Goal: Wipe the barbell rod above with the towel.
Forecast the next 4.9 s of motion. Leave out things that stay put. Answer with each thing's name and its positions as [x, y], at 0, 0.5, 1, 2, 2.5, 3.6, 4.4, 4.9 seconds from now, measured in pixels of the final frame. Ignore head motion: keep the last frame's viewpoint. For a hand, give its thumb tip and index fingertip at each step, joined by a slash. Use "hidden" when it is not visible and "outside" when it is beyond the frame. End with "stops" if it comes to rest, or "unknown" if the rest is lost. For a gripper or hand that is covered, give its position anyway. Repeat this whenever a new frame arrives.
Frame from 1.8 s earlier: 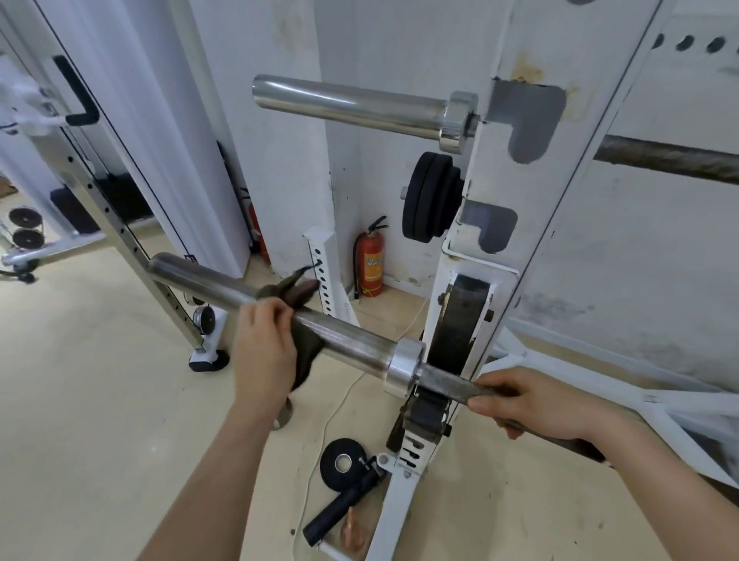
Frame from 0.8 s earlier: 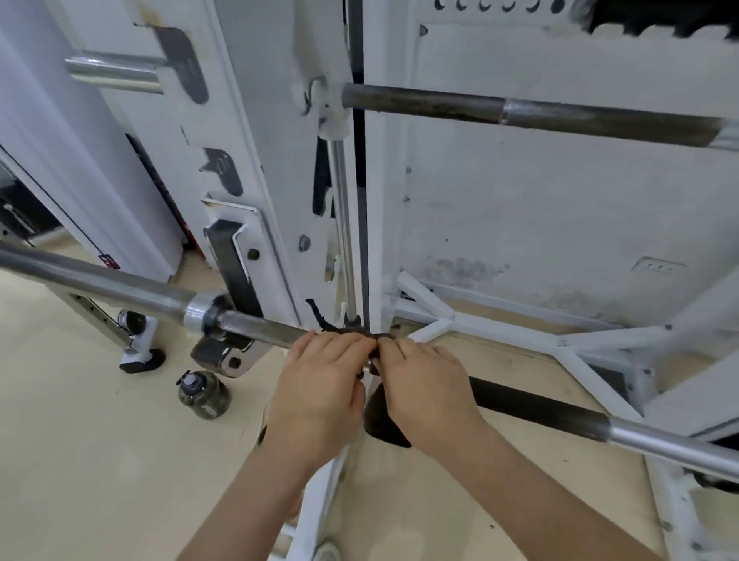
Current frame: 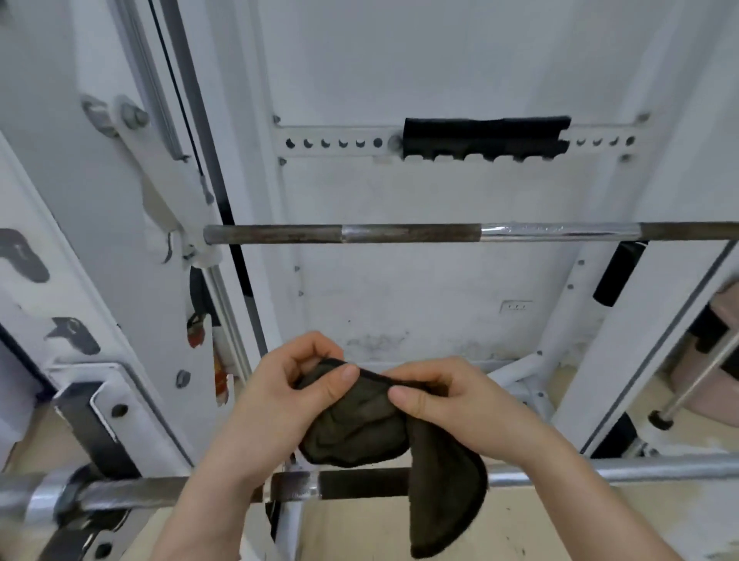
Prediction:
dark olive towel: [398, 440] [421, 314] [565, 290] [517, 264] [550, 266] [614, 259] [611, 281] [568, 264]
left hand: [361, 365]/[346, 377] [408, 230]/[403, 241] [538, 276]/[532, 282] [480, 210]/[474, 229] [478, 211]/[460, 240] [456, 225]/[454, 234] [588, 239]/[592, 207] [588, 241]/[573, 239]
right hand: [386, 392]/[366, 380] [470, 274]/[459, 299] [596, 226]/[590, 227] [525, 214]/[528, 232] [567, 212]/[572, 238] [630, 210]/[623, 237] [564, 217]/[572, 234] [628, 200]/[637, 228]

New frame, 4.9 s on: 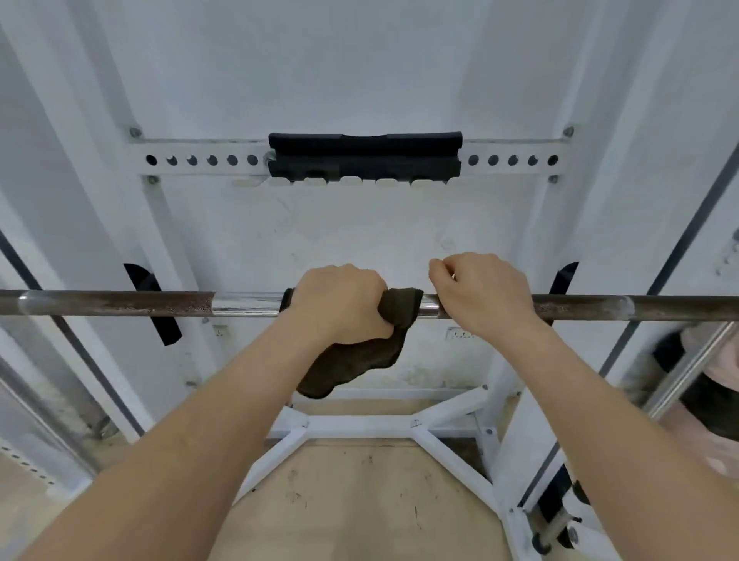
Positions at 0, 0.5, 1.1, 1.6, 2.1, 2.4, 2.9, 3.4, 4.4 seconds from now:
dark olive towel: [358, 345] [351, 319] [349, 357] [295, 330] [344, 351] [323, 346] [358, 319] [495, 316] [680, 327]
left hand: [388, 313]/[370, 309] [445, 301]/[425, 304] [394, 328]/[375, 322] [320, 310]/[298, 311] [356, 316]/[346, 296] [325, 317]/[327, 291] [315, 326]/[322, 278] [460, 286]/[461, 262] [569, 308]/[554, 312]
right hand: [439, 259]/[454, 297] [450, 241]/[452, 278] [439, 249]/[443, 280] [428, 253]/[424, 276] [400, 280]/[386, 259] [338, 325]/[358, 298] [355, 308]/[375, 297] [456, 301]/[453, 314] [676, 303]/[703, 304]

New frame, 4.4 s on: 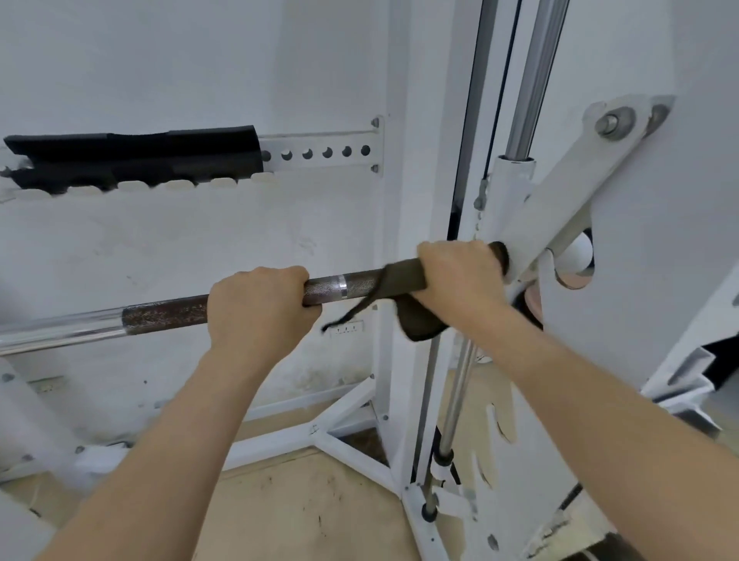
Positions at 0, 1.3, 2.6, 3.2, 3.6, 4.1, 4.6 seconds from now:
dark olive towel: [416, 295] [423, 299] [327, 336] [221, 360] [118, 344] [7, 383] outside
left hand: [306, 295]/[288, 302] [408, 307]/[391, 266] [381, 312]/[357, 311] [280, 328]/[250, 325] [138, 333]/[81, 331] [91, 341]/[66, 329] outside
right hand: [411, 273]/[427, 270] [422, 290]/[417, 254] [380, 245]/[412, 288] [342, 237]/[365, 268] [253, 258]/[288, 292] [2, 279]/[56, 320] outside/[38, 316]

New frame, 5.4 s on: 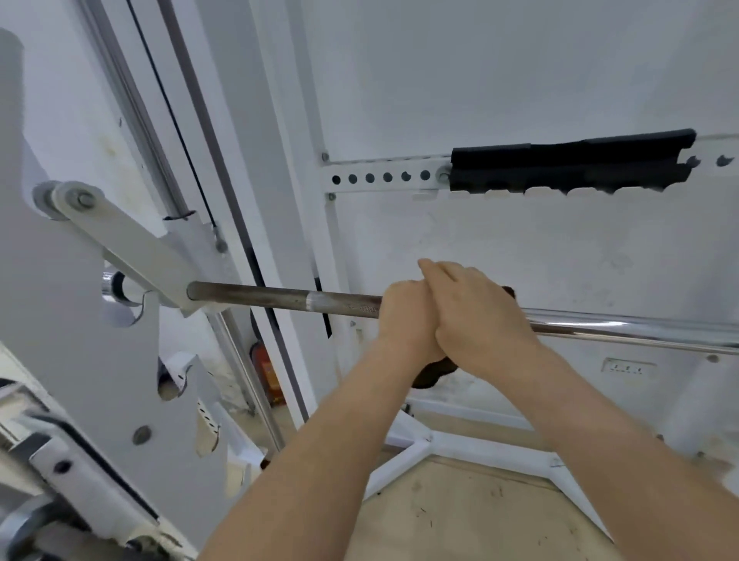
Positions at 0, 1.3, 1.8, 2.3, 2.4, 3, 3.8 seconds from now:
dark olive towel: [436, 353] [241, 329] [298, 328] [248, 327] [242, 333] [277, 326] [313, 309]
left hand: [445, 304]/[437, 303] [193, 318]/[190, 266] [253, 322]/[263, 288] [205, 326]/[200, 286] [193, 319]/[192, 276] [259, 276]/[257, 303] [304, 310]/[295, 299]
right hand: [448, 307]/[419, 259] [209, 291]/[212, 290] [265, 319]/[287, 311] [242, 310]/[247, 291] [211, 294]/[220, 290] [275, 311]/[297, 299] [309, 260]/[327, 252]

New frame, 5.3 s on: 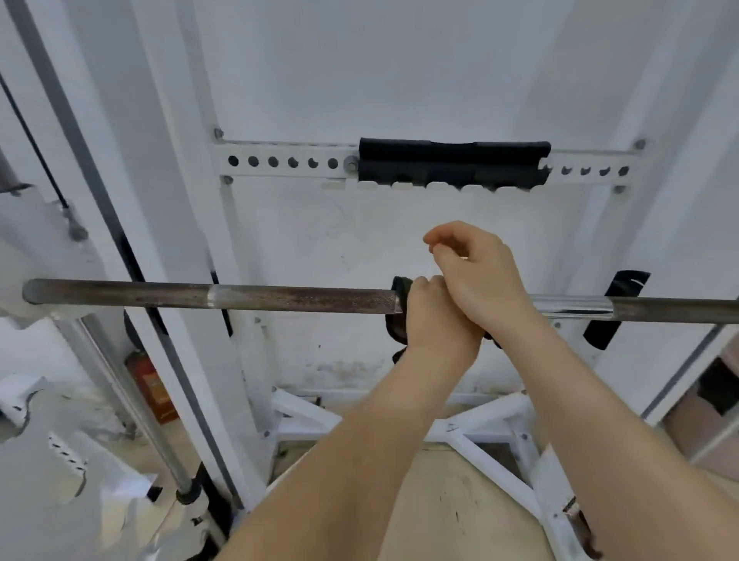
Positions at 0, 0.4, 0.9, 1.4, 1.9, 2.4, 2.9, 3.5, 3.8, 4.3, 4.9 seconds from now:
dark olive towel: [410, 318] [445, 321] [422, 324] [461, 322] [598, 332] outside outside outside outside outside [528, 316]
left hand: [461, 301]/[462, 300] [421, 310]/[415, 298] [403, 329]/[410, 296] [383, 272]/[372, 312] [482, 297]/[463, 304] [680, 309]/[645, 304] [698, 290]/[669, 313] outside outside outside [483, 280]/[491, 268]
right hand: [440, 244]/[418, 239] [456, 297]/[444, 298] [386, 333]/[404, 306] [412, 269]/[427, 282] [540, 269]/[559, 304] outside outside outside outside outside [565, 282]/[523, 271]

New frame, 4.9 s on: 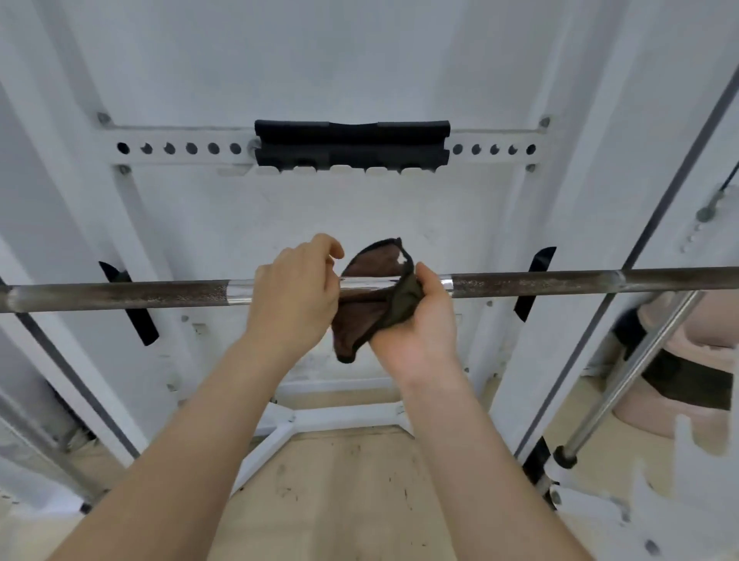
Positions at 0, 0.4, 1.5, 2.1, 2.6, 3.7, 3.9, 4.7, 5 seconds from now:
dark olive towel: [375, 298] [550, 212] [261, 340] [39, 345] outside [345, 269] [307, 314] [459, 295] [494, 293]
left hand: [324, 264]/[336, 251] [407, 243]/[420, 213] [210, 311]/[211, 279] outside outside [341, 305]/[330, 279] [321, 270]/[298, 289] [503, 296]/[464, 269] [569, 285]/[526, 267]
right hand: [405, 262]/[372, 253] [472, 254]/[494, 238] [216, 331]/[230, 316] outside outside [355, 298]/[362, 298] [457, 287]/[467, 287] [532, 249]/[527, 245] [603, 256]/[588, 260]

